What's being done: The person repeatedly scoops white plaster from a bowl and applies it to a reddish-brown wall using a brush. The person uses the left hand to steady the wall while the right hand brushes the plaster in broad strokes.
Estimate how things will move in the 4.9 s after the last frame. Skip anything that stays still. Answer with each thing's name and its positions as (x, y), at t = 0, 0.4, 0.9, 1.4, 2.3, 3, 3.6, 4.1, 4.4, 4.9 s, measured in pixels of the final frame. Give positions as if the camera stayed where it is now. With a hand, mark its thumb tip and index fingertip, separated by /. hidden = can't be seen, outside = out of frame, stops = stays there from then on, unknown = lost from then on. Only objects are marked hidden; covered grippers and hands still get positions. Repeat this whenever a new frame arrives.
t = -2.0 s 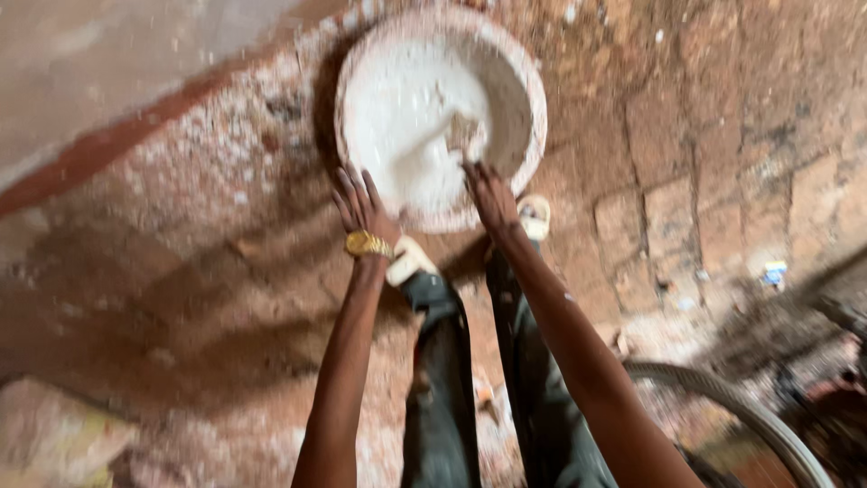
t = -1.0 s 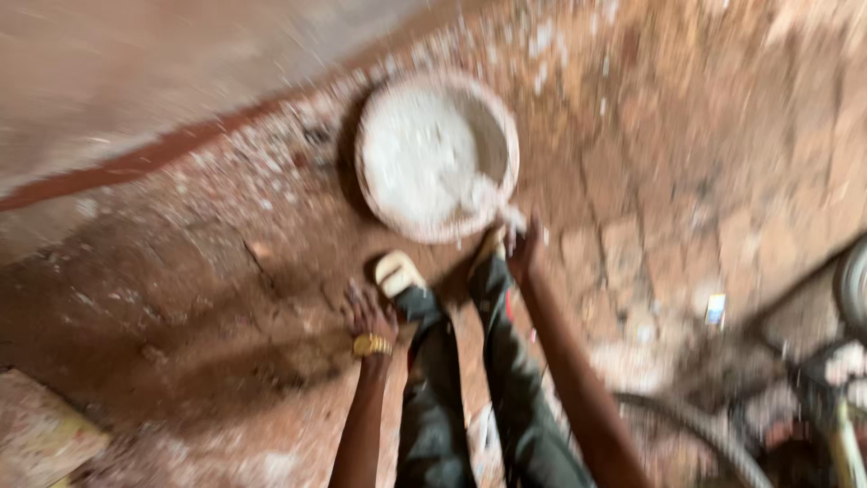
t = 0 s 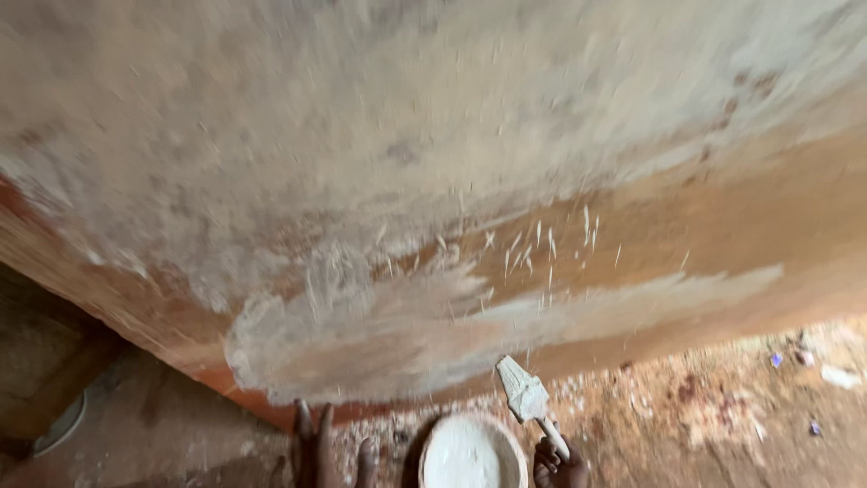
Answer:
plaster-coated paintbrush: (530, 401) (497, 240) (513, 121) (404, 165) (465, 97) (632, 69) (373, 151) (640, 58) (534, 31) (433, 108)
left hand: (350, 438)/(315, 401) (345, 389)/(294, 340) (317, 279)/(298, 232) (279, 267)/(252, 202) (234, 62)/outside (224, 74)/(213, 8) (217, 71)/(214, 8) (233, 77)/(223, 14) stops
right hand: (563, 426)/(548, 411) (560, 275)/(533, 263) (575, 171)/(552, 150) (416, 227)/(413, 220) (480, 182)/(470, 180) (678, 134)/(652, 126) (422, 213)/(409, 214) (673, 124)/(656, 116) (538, 114)/(524, 122) (460, 168)/(459, 167)

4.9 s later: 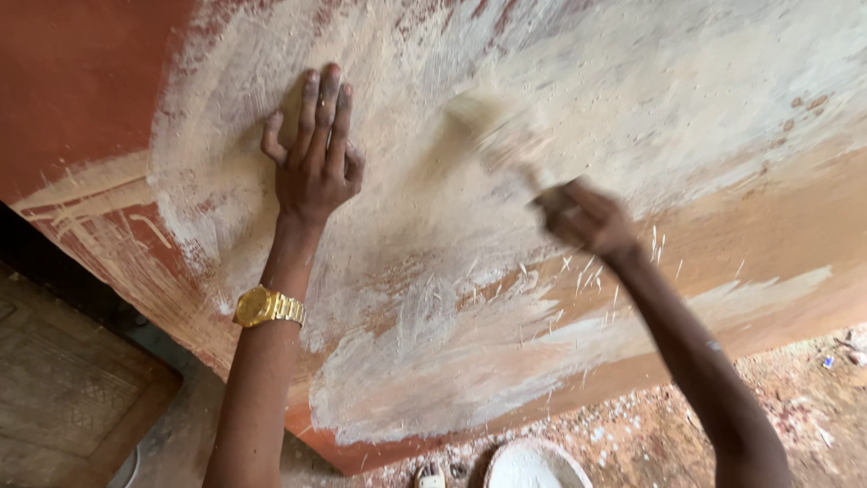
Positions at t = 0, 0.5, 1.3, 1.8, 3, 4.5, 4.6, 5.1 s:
plaster-coated paintbrush: (515, 149) (663, 102) (692, 121) (476, 180) (559, 109) (477, 175) (466, 195) (774, 73)
right hand: (542, 199)/(543, 200) (651, 165)/(642, 163) (684, 169)/(676, 169) (505, 231)/(497, 226) (576, 158)/(571, 164) (508, 237)/(504, 235) (504, 243)/(498, 240) (829, 119)/(806, 104)

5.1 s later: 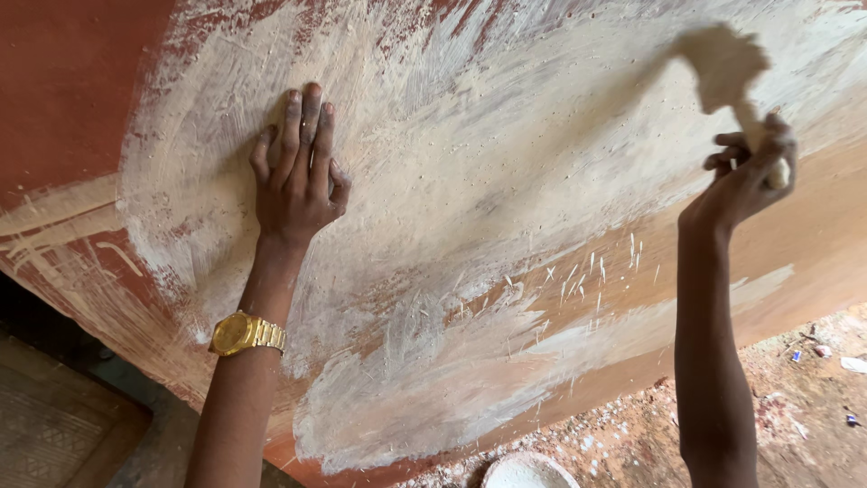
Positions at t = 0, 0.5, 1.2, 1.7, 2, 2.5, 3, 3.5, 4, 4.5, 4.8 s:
plaster-coated paintbrush: (733, 87) (467, 197) (820, 82) (444, 210) (628, 98) (493, 138) (656, 56) (586, 352) outside outside outside
left hand: (327, 159)/(325, 106) (325, 158)/(323, 105) (329, 156)/(325, 103) (318, 160)/(318, 106) (316, 159)/(320, 107) (323, 161)/(322, 107) (326, 163)/(328, 111) (349, 236)/(353, 204) outside outside outside
right hand: (785, 128)/(763, 114) (509, 253)/(496, 248) (821, 138)/(809, 126) (494, 251)/(478, 259) (673, 151)/(651, 152) (532, 199)/(525, 189) (713, 115)/(689, 113) (630, 386)/(609, 367) outside outside outside/(546, 486)

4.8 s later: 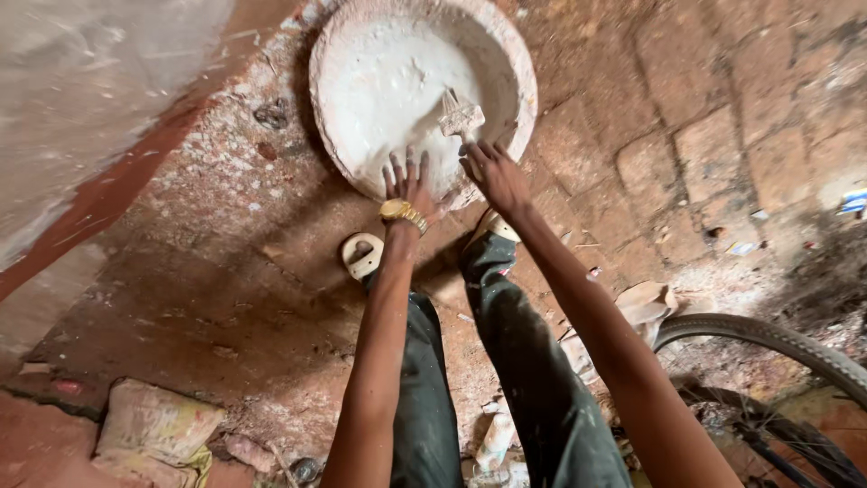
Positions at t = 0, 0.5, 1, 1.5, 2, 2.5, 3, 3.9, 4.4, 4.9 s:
plaster-coated paintbrush: (463, 123) (500, 168) (600, 300) (749, 370) hidden hidden hidden hidden hidden hidden
left hand: (476, 185)/(432, 124) (429, 249)/(404, 214) (243, 423)/(285, 306) unknown
right hand: (423, 130)/(425, 97) (567, 148)/(532, 151) (652, 362)/(608, 319) (857, 432)/(758, 376) (467, 381)/(272, 389) unknown

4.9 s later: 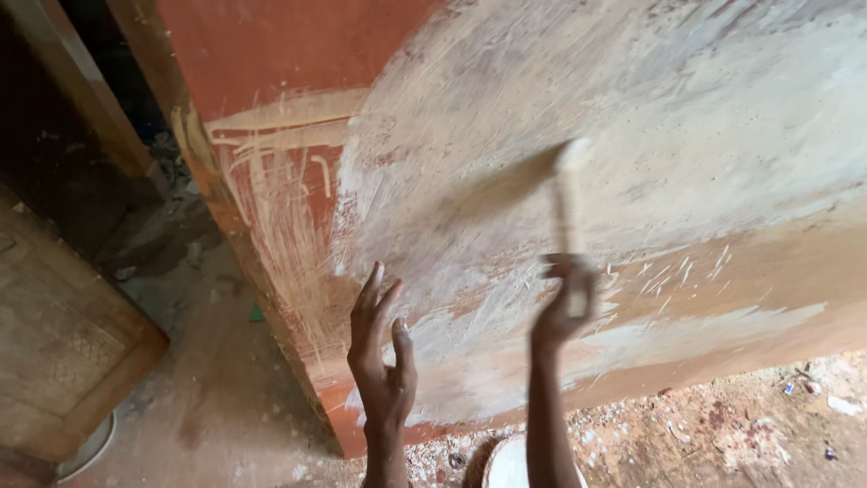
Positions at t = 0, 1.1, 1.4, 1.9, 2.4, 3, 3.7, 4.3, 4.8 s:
plaster-coated paintbrush: (566, 210) (511, 210) (448, 254) (665, 176) (546, 195) (645, 164) (763, 191) (634, 159) (622, 139)
left hand: (397, 322)/(399, 288) (367, 299)/(368, 274) (348, 307)/(354, 288) (426, 280)/(410, 247) (449, 238)/(440, 206) (450, 177)/(420, 118) (460, 169)/(428, 97) (444, 160)/(403, 86) (438, 162)/(409, 86)
right hand: (571, 270)/(553, 264) (516, 274)/(506, 273) (484, 323)/(470, 316) (661, 238)/(651, 231) (609, 294)/(569, 276) (654, 232)/(639, 230) (759, 232)/(752, 220) (633, 225)/(628, 226) (619, 209)/(610, 209)

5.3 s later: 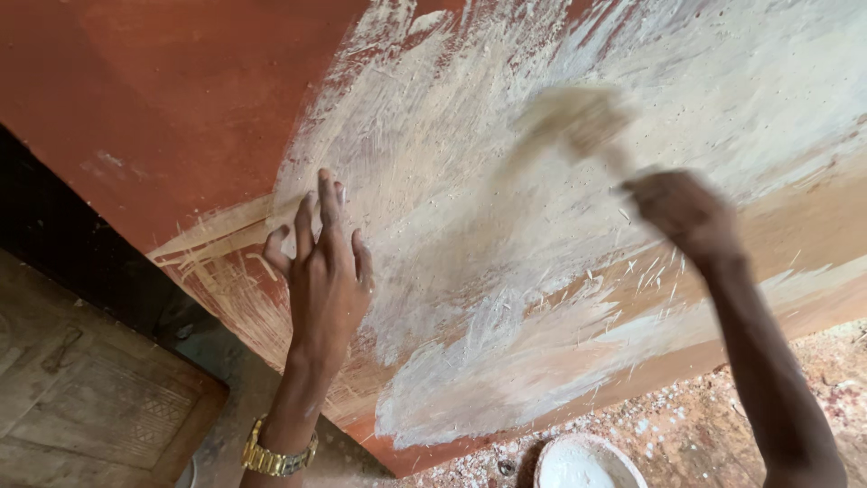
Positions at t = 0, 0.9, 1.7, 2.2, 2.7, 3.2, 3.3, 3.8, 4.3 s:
plaster-coated paintbrush: (600, 136) (696, 225) outside outside outside outside outside outside (587, 427)
left hand: (359, 235)/(323, 176) (458, 334)/(449, 313) outside outside outside outside outside outside (499, 484)/(505, 434)
right hand: (634, 204)/(629, 199) (670, 280)/(669, 269) outside outside outside outside outside outside (639, 446)/(619, 446)

